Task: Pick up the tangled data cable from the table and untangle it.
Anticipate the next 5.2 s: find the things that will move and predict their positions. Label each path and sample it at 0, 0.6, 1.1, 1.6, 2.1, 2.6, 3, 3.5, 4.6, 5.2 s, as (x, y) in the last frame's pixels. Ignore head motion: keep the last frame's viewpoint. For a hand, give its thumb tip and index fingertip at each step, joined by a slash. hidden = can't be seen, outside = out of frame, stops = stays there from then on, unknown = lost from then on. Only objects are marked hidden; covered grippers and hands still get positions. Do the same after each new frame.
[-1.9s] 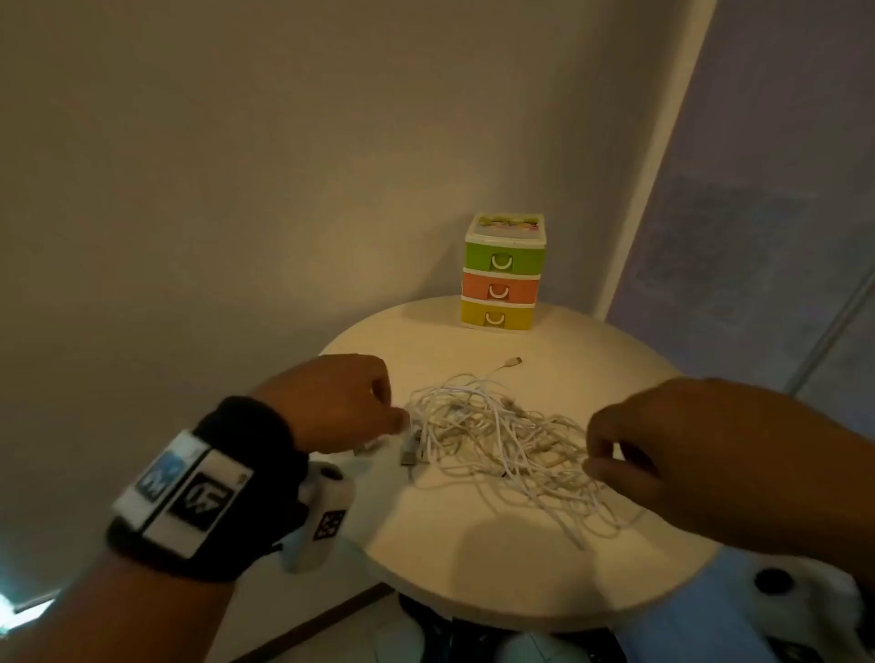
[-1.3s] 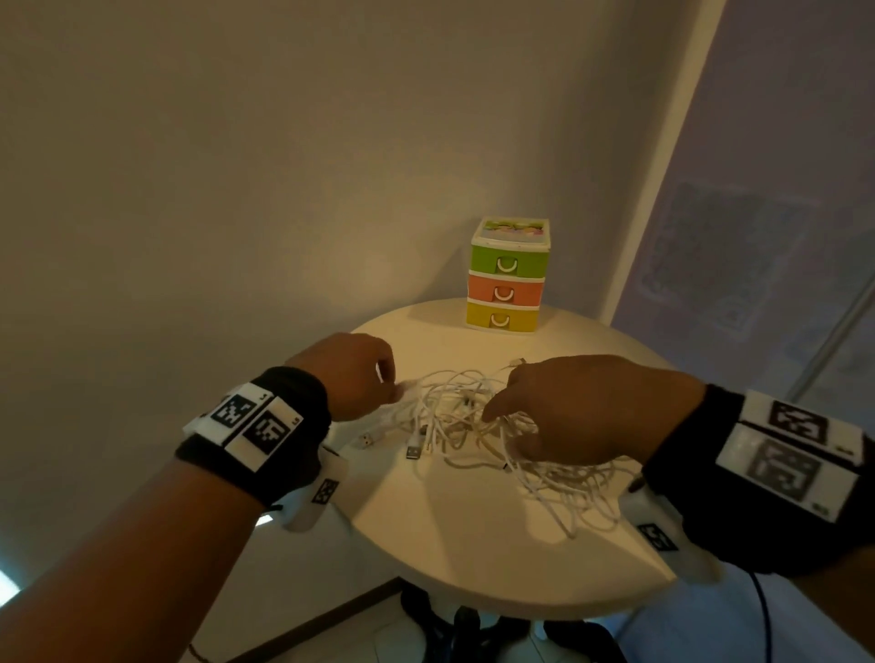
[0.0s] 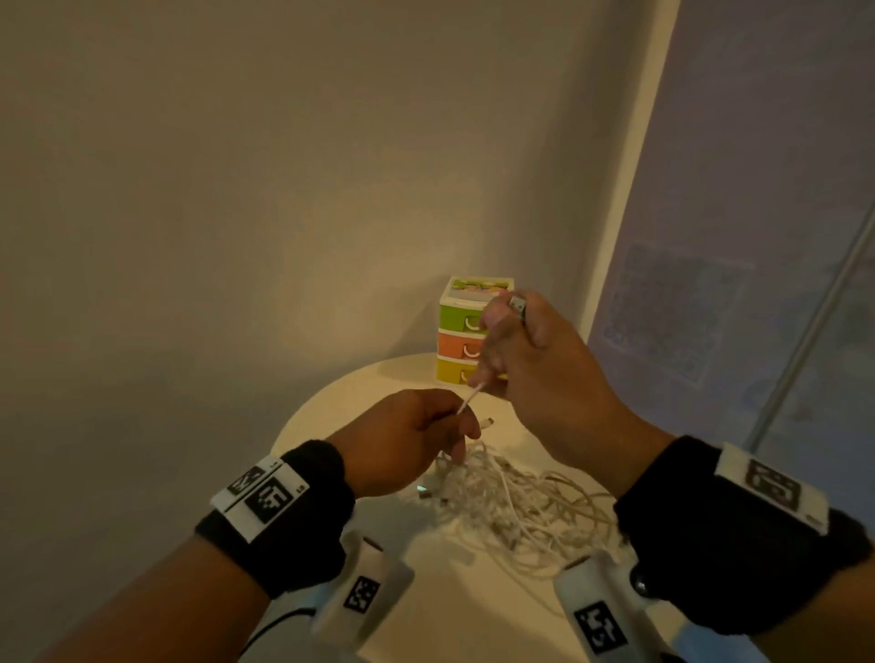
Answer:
bunch of white data cables: (513, 499) (496, 507) (500, 503) (473, 510) (487, 525) (485, 516) (488, 504) (474, 499) (467, 464) (461, 457)
left hand: (462, 414)/(474, 440) (452, 398)/(459, 423) (471, 388)/(488, 411) (441, 388)/(447, 420) (436, 496)/(442, 492) (404, 491)/(416, 490) (438, 461)/(434, 460) (451, 383)/(459, 399) (461, 413)/(461, 424) (468, 379)/(481, 397)
right hand: (496, 302)/(483, 323) (547, 336)/(539, 345) (488, 406)/(467, 394) (573, 362)/(566, 361) (596, 384)/(592, 380) (493, 382)/(506, 391) (469, 411)/(489, 430) (447, 364)/(450, 399) (555, 276)/(563, 289) (490, 384)/(494, 379)

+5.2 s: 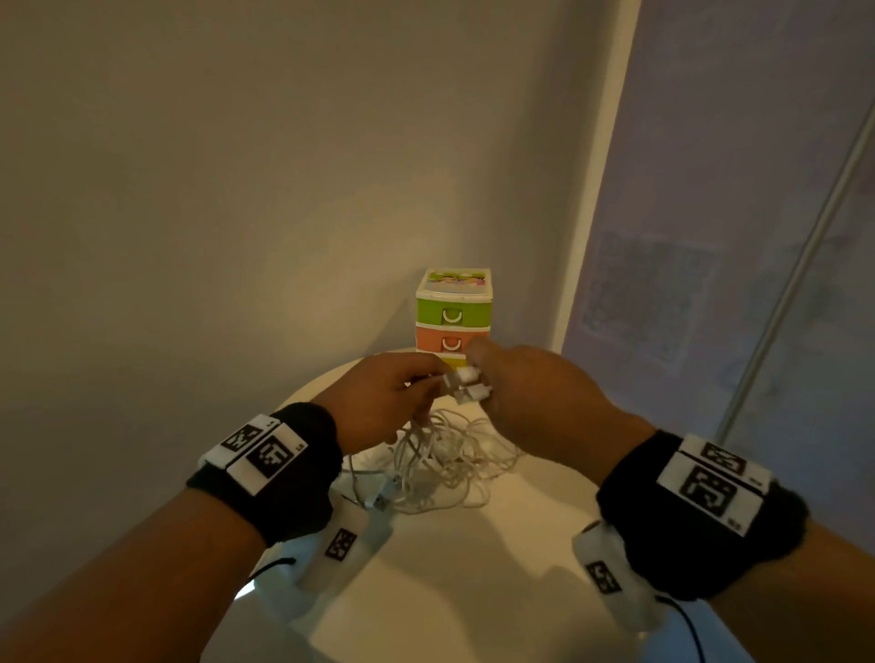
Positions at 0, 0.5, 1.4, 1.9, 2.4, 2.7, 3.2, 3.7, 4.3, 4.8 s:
bunch of white data cables: (440, 454) (423, 458) (410, 461) (423, 458) (421, 462) (398, 470) (413, 475) (408, 467) (406, 477) (410, 488)
left hand: (445, 373)/(460, 391) (436, 384)/(440, 401) (404, 411)/(425, 422) (419, 399)/(448, 409) (427, 410)/(431, 407) (394, 430)/(409, 435) (485, 368)/(480, 355) (465, 350)/(461, 369) (429, 416)/(425, 422) (438, 368)/(437, 406)
right hand: (468, 377)/(471, 371) (584, 303)/(586, 307) (522, 330)/(501, 318) (486, 384)/(463, 340) (506, 366)/(473, 353) (570, 341)/(551, 346) (500, 374)/(502, 390) (455, 383)/(457, 372) (458, 422)/(465, 421) (428, 355)/(421, 346)

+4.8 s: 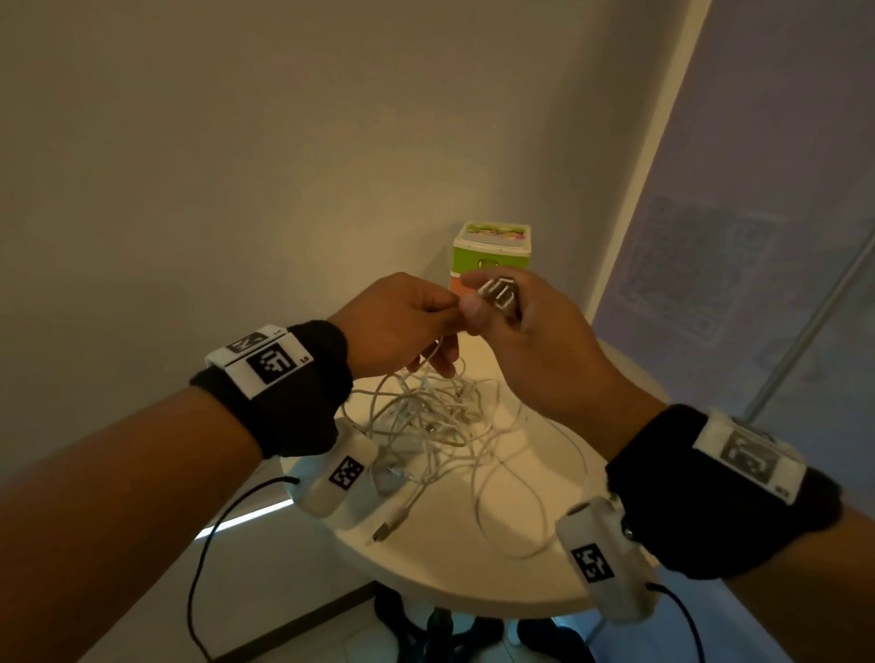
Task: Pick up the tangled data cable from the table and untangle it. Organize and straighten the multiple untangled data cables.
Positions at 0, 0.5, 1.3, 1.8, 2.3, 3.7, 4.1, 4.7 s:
bunch of white data cables: (437, 413) (423, 413) (442, 410) (442, 393) (431, 431) (422, 334) (449, 358) (450, 385)
left hand: (474, 306)/(469, 343) (472, 333)/(470, 358) (470, 329)/(469, 349) (456, 324)/(458, 342) (474, 391)/(454, 394) (421, 324)/(401, 320) (441, 360)/(425, 348) (441, 380)/(476, 365)
right hand: (467, 289)/(460, 281) (520, 259)/(517, 278) (560, 289)/(574, 271) (586, 262)/(587, 256) (572, 326)/(578, 322) (638, 358)/(640, 358) (511, 354)/(554, 374) (517, 375)/(522, 359)

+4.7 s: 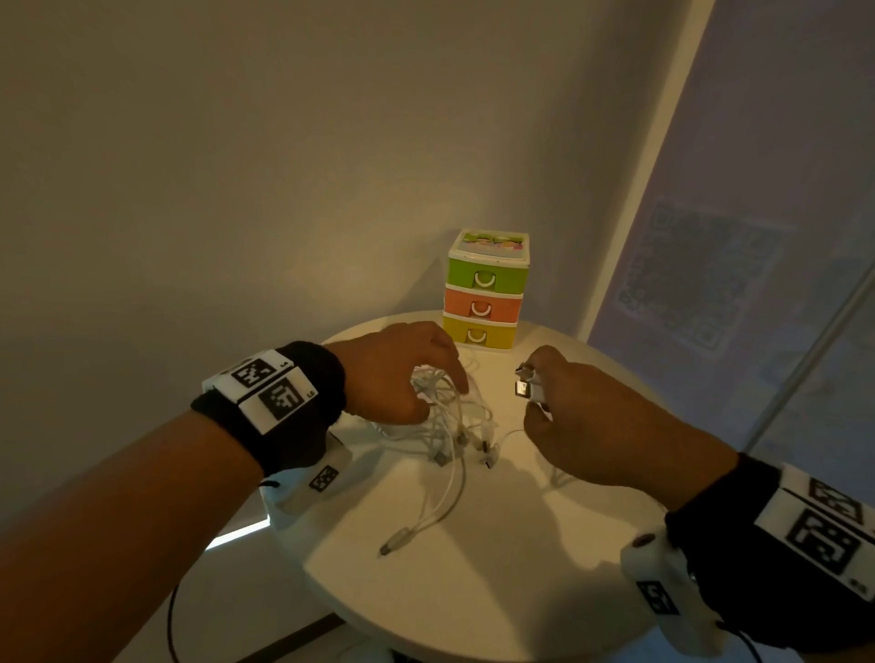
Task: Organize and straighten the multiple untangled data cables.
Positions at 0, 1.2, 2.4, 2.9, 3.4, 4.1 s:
bunch of white data cables: (444, 410) (436, 412) (461, 384) (455, 428) (465, 406) (494, 416)
left hand: (435, 406)/(473, 388) (458, 317)/(460, 339) (484, 320)/(495, 337) (472, 347)/(472, 370) (482, 348)/(487, 369) (472, 347)/(476, 374)
right hand: (516, 401)/(522, 382) (490, 355)/(518, 370) (476, 322)/(495, 308) (619, 285)/(620, 286) (490, 348)/(494, 341) (542, 326)/(538, 305)

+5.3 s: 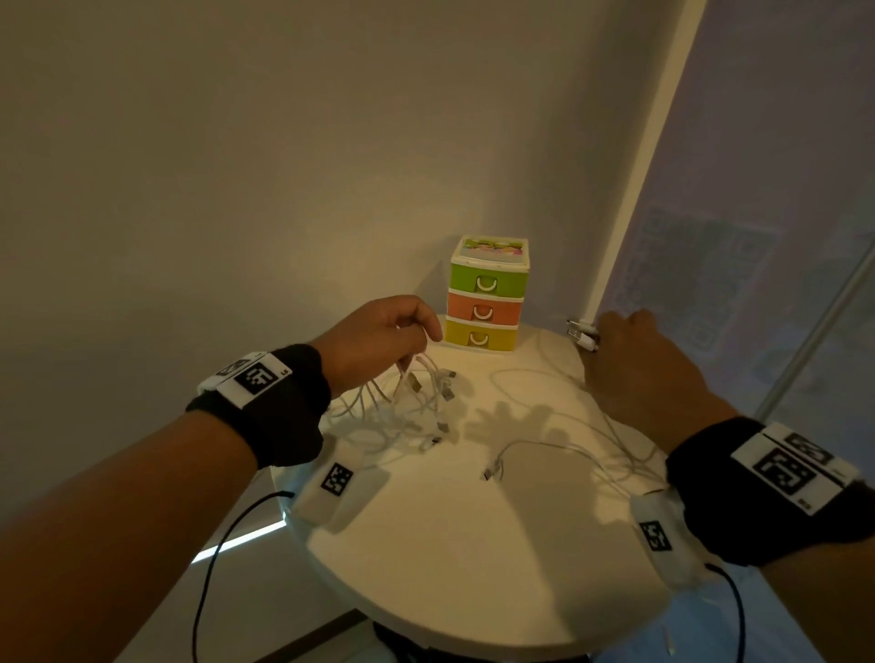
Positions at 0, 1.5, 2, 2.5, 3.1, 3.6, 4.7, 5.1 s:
bunch of white data cables: (421, 394) (458, 425) (492, 414) (487, 440) (479, 434) (485, 425) (536, 421) (537, 427)
left hand: (417, 339)/(437, 340) (502, 358)/(508, 350) (430, 423)/(425, 417) (488, 335)/(496, 346) (476, 354)/(476, 370) (447, 327)/(448, 349) (392, 376)/(426, 372) (400, 373)/(404, 366)
right hand: (579, 335)/(600, 347) (490, 377)/(511, 384) (533, 378)/(547, 381) (483, 313)/(478, 333) (603, 255)/(604, 308) (637, 310)/(631, 306) (637, 353)/(643, 348) (569, 363)/(605, 370)

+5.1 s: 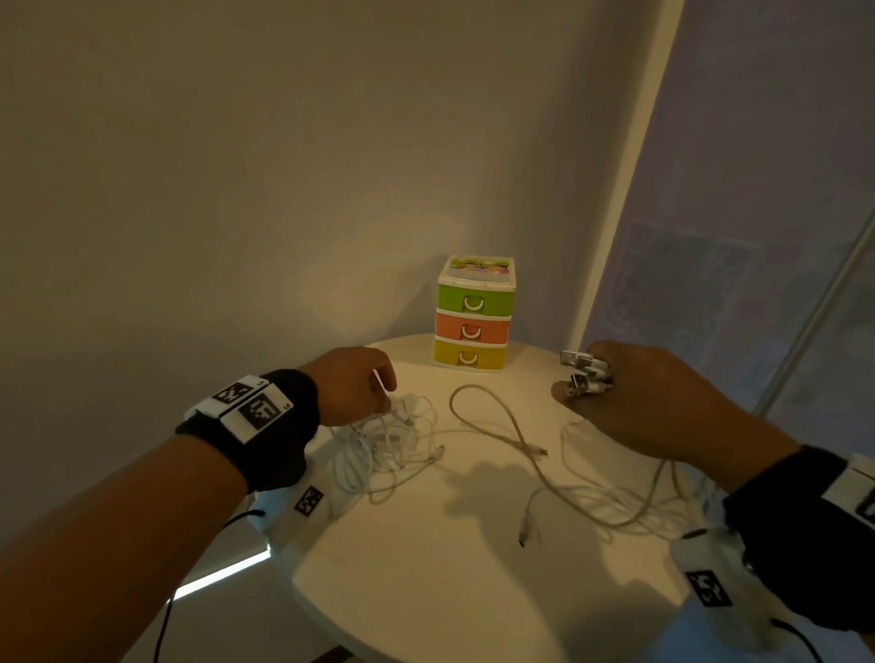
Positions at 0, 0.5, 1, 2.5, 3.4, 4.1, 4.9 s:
bunch of white data cables: (526, 448) (540, 433) (533, 435) (523, 445) (580, 446) (569, 426) (577, 436)
left hand: (388, 396)/(392, 389) (355, 390)/(360, 396) (360, 328)/(353, 335) (500, 358)/(500, 378) (418, 364)/(412, 385) (440, 363)/(424, 378) (389, 378)/(421, 387)
right hand: (556, 383)/(591, 389) (529, 402)/(559, 404) (514, 408)/(538, 414) (513, 384)/(513, 372) (680, 342)/(681, 357) (570, 343)/(590, 337) (599, 361)/(599, 367)

